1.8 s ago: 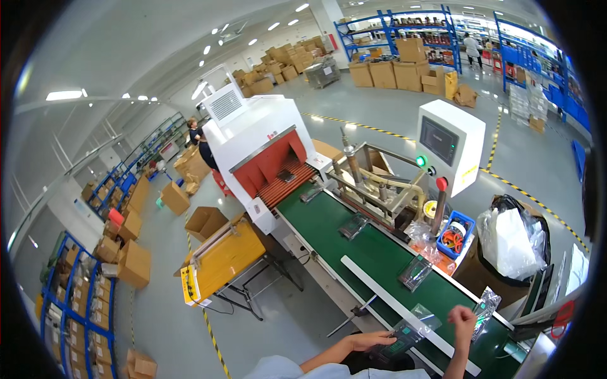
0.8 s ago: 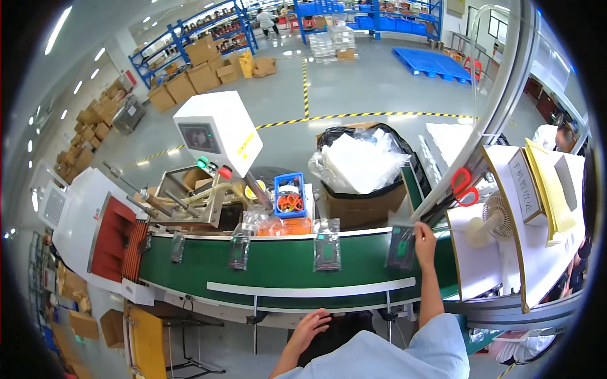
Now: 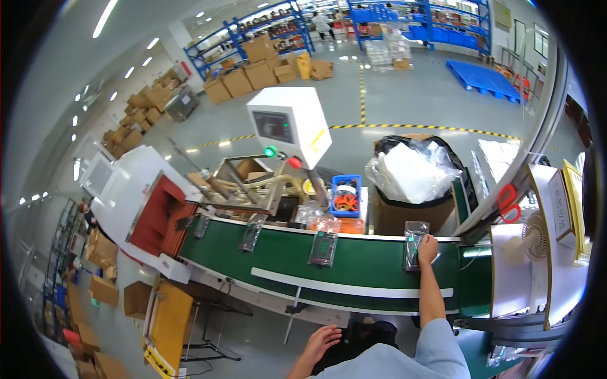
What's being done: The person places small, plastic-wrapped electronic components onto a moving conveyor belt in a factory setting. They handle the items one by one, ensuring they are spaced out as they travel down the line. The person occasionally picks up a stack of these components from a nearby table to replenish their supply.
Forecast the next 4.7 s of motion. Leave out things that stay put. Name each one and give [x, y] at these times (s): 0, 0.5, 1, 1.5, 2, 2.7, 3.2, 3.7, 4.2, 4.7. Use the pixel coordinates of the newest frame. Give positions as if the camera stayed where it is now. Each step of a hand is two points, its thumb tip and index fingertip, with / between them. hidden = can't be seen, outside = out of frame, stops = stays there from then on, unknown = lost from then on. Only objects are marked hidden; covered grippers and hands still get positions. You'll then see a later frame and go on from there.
stack of plastic-wrapped components: hidden [499, 339] [499, 339] [489, 342] [490, 350] [513, 371] [479, 378] outside outside outside
left hand: [329, 329]/[334, 327] [350, 342]/[352, 344] [438, 358]/[437, 359] [477, 329]/[476, 324] [481, 321]/[480, 317] [472, 375]/[480, 363] outside/[454, 364] outside [485, 369]/[479, 375] outside
right hand: [425, 236]/[426, 237] [398, 310]/[399, 309] outside [533, 313]/[526, 320] [524, 310]/[517, 316] [505, 323]/[511, 315] [468, 356]/[478, 342] outside [514, 376]/[513, 370] [414, 377]/[409, 373]

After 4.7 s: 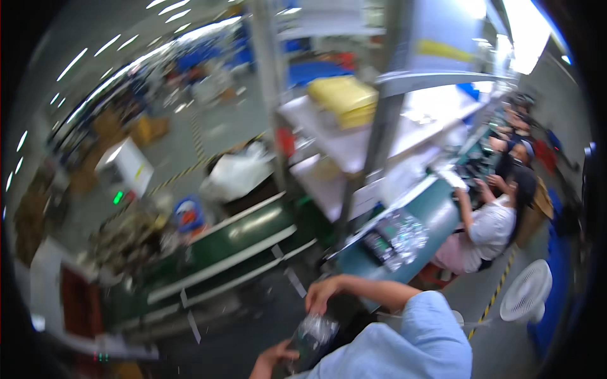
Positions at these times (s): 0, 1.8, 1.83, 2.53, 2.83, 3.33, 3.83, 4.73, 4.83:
stack of plastic-wrapped components: [314, 339] [139, 310] [141, 310] [141, 297] [147, 293] [150, 293] [144, 289] [131, 300] [133, 302]
plastic-wrapped black component: hidden [194, 254] [194, 254] [127, 272] stops
plastic-wrapped black component: hidden hidden hidden hidden hidden hidden [185, 290] [198, 262] [196, 260]
left hand: [300, 341]/[307, 330] [166, 341]/[166, 331] [168, 342]/[168, 332] [169, 323]/[174, 315] [178, 319]/[184, 312] [179, 322]/[183, 314] [172, 316]/[176, 310] [160, 330]/[163, 322] [161, 331]/[165, 323]
right hand: [312, 308]/[312, 310] [198, 237]/[203, 240] [197, 237]/[203, 240] [174, 283]/[178, 286] [178, 291]/[184, 295] [176, 272]/[177, 271] [186, 279]/[189, 281] [198, 245]/[203, 246] [196, 246]/[203, 244]

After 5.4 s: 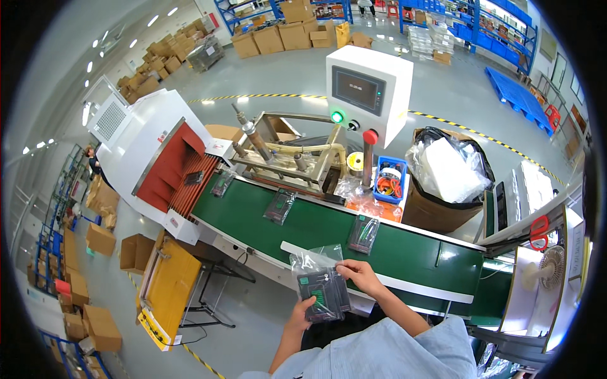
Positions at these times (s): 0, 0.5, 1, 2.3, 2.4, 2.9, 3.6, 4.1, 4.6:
stack of plastic-wrapped components: [322, 287] [312, 267] [348, 294] [344, 283] [336, 279] hidden hidden hidden hidden
plastic-wrapped black component: hidden [413, 284] [449, 251] [418, 225] stops
plastic-wrapped black component: hidden hidden hidden [374, 309] [385, 299] [442, 251] [362, 232] stops
plastic-wrapped black component: hidden hidden hidden hidden hidden [357, 289] [381, 289] [385, 294] [418, 289]
left hand: [309, 297]/[316, 291] [303, 274]/[318, 256] [339, 298]/[352, 282] [339, 291]/[343, 284] [334, 287]/[340, 277] [358, 297]/[364, 286] [381, 295]/[385, 291] [378, 301]/[382, 297] [370, 276]/[377, 273]
right hand: [340, 269]/[336, 269] [407, 265]/[403, 264] [452, 242]/[450, 244] [381, 287]/[380, 289] [396, 277]/[394, 279] [455, 238]/[455, 240] [399, 280]/[393, 282] [403, 282]/[398, 281] [431, 277]/[428, 277]

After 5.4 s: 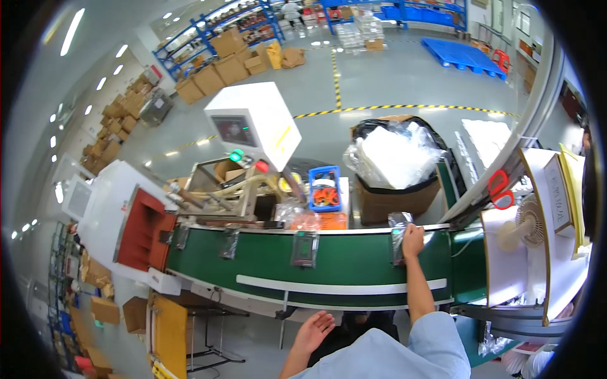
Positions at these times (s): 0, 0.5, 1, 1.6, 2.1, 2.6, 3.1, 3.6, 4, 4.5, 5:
stack of plastic-wrapped components: hidden hidden [482, 329] [476, 332] [448, 357] [450, 362] [459, 363] [478, 362] [479, 373] [477, 376] [448, 374]
left hand: [316, 316]/[323, 313] [329, 336]/[336, 333] [437, 347]/[439, 339] [470, 326]/[463, 320] [434, 358]/[429, 345] outside [427, 367]/[423, 377] [462, 355]/[458, 363] [472, 357]/[466, 361] [453, 364]/[447, 364] [426, 362]/[427, 362]
right hand: [410, 225]/[413, 226] [393, 303]/[395, 296] [452, 354]/[455, 355] [471, 342]/[465, 343] [455, 364]/[448, 363] [445, 364]/[444, 354] [470, 373]/[465, 370] [480, 372]/[481, 366] [486, 370]/[481, 367] [499, 362]/[500, 356] outside/[482, 375]

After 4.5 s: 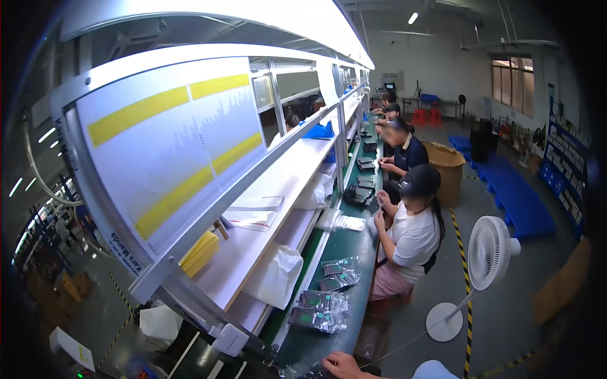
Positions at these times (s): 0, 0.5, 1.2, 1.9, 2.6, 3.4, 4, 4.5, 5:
stack of plastic-wrapped components: [303, 372] outside outside outside outside hidden outside outside outside
plastic-wrapped black component: hidden hidden hidden outside [333, 362] outside outside hidden hidden
right hand: [302, 349]/[301, 345] [310, 371]/[308, 367] outside outside [361, 318]/[356, 313] [179, 376]/[183, 376] outside outside outside

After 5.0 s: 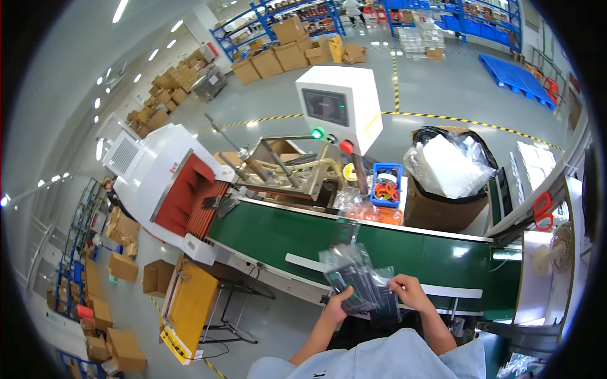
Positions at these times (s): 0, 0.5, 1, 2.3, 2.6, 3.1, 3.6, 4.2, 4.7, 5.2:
stack of plastic-wrapped components: [350, 280] [327, 293] [323, 300] [474, 348] [471, 342] [483, 367] [472, 371] [445, 352] [369, 324] [326, 309]
plastic-wrapped black component: [383, 298] [414, 242] [367, 240] hidden hidden hidden hidden hidden [282, 223] [282, 223]
plastic-wrapped black component: hidden hidden hidden hidden hidden hidden hidden [467, 359] [414, 285] [366, 239]
left hand: [344, 288]/[351, 283] [314, 300]/[327, 291] [312, 306]/[327, 298] [468, 346]/[471, 344] [459, 361]/[467, 348] outside/[487, 371] outside [437, 373]/[444, 357] [370, 335]/[374, 326] [325, 316]/[330, 310]
right hand: [391, 283]/[390, 284] [425, 228]/[424, 232] [374, 229]/[387, 226] outside/[479, 375] [486, 376]/[487, 368] [495, 374]/[495, 367] outside/[506, 368] [472, 369]/[476, 358] [430, 273]/[428, 273] [378, 226]/[380, 229]

